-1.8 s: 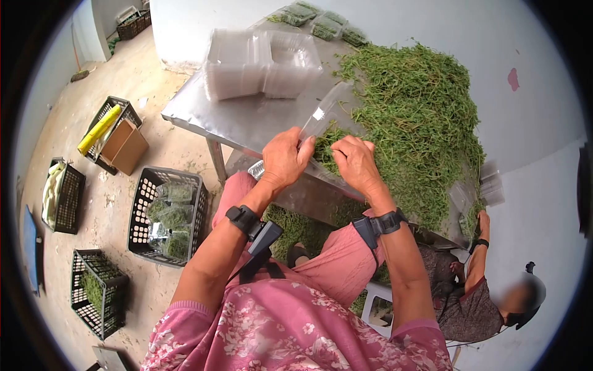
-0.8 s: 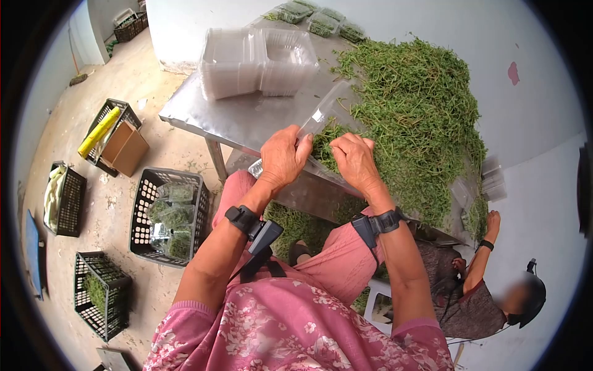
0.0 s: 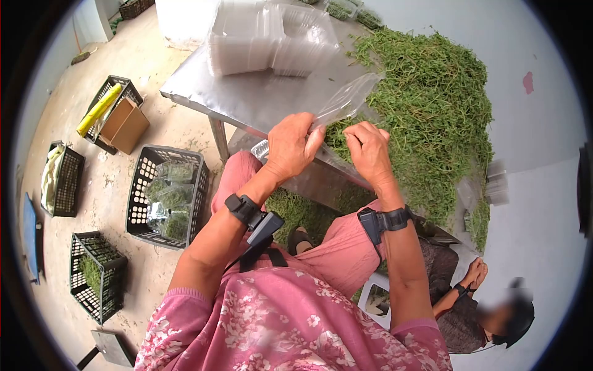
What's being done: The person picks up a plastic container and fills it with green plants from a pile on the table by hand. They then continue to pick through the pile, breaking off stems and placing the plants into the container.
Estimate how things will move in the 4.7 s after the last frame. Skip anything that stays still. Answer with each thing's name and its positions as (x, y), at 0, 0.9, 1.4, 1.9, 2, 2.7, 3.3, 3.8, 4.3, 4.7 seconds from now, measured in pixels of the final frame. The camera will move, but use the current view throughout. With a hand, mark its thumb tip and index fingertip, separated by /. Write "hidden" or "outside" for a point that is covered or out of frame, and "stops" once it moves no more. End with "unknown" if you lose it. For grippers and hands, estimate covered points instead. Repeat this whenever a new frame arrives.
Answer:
small bunch of green plant sprigs: hidden hidden hidden hidden hidden (418, 133) (410, 139) (415, 140) (391, 126) (389, 125)
right hand: (348, 135)/(347, 135) (350, 134)/(348, 134) (363, 143)/(363, 140) (409, 143)/(417, 143) (404, 142)/(416, 141) (413, 139)/(418, 132) (400, 142)/(409, 133) (409, 144)/(412, 142) (386, 126)/(386, 128) (388, 124)/(388, 125)

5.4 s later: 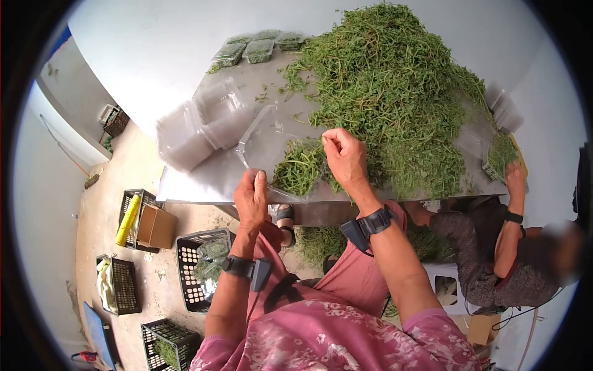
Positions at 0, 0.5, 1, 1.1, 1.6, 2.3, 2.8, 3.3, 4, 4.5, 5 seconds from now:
clear plastic clamshell container: (282, 158) (278, 158) (276, 160) (278, 157) (275, 155) (274, 160) (270, 161) (269, 164) (272, 164) (266, 167) (268, 167)
small bunch of green plant sprigs: (325, 140) (322, 144) (322, 144) (323, 143) (321, 144) (320, 146) stops
left hand: (261, 171)/(262, 178) (261, 175)/(261, 177) (275, 184)/(273, 178) (288, 179)/(284, 170) (313, 173)/(306, 168) (303, 181)/(307, 169) (300, 180)/(310, 169) (309, 176)/(310, 168) (313, 172)/(314, 167) (306, 183)/(309, 175) (304, 179)/(310, 171)
right hand: (326, 140)/(328, 137) (317, 147)/(321, 138) (316, 146)/(321, 140) (317, 147)/(322, 140) (316, 147)/(321, 140) (315, 149)/(320, 142) stops

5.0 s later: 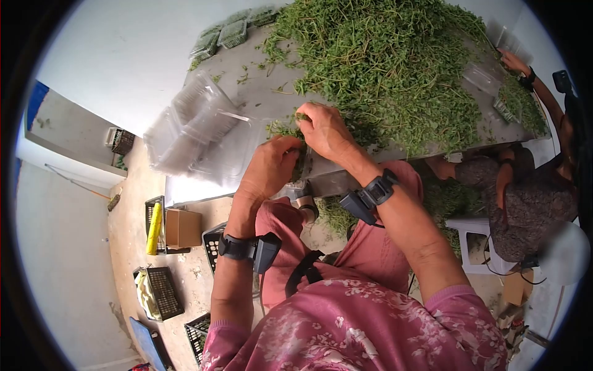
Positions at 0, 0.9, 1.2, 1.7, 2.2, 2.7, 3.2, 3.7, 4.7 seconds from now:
small bunch of green plant sprigs: (302, 118) (302, 119) (301, 120) (299, 123) (299, 126) (298, 126) (298, 127) (298, 130) (298, 134)
left hand: (293, 155)/(298, 145) (299, 164)/(293, 155) stops
right hand: (298, 119)/(301, 113) (299, 122)/(300, 113) (300, 124)/(300, 115) (299, 125)/(297, 117) (298, 127)/(297, 120) (298, 128)/(298, 121) (297, 127)/(298, 121) (303, 130)/(298, 125) (307, 132)/(297, 128)

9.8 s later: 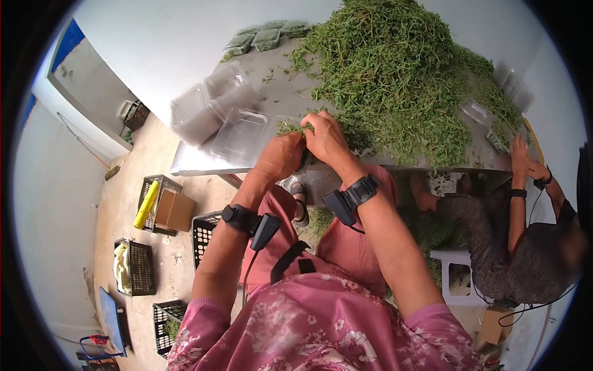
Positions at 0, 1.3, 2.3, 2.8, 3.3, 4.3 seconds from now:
clear plastic clamshell container: (269, 142) (262, 148) (247, 150) (242, 146) (246, 146) (253, 142)
small bunch of green plant sprigs: (307, 128) (305, 129) (292, 123) hidden hidden hidden
left hand: (301, 146)/(299, 144) (237, 169)/(249, 182) (248, 161)/(249, 155) (248, 153)/(248, 151) (251, 156)/(251, 152) (269, 162)/(257, 149)
right hand: (307, 130)/(305, 123) (301, 129)/(301, 123) (293, 130)/(292, 120) (346, 91)/(352, 67) (355, 94)/(352, 85) (342, 104)/(336, 101)

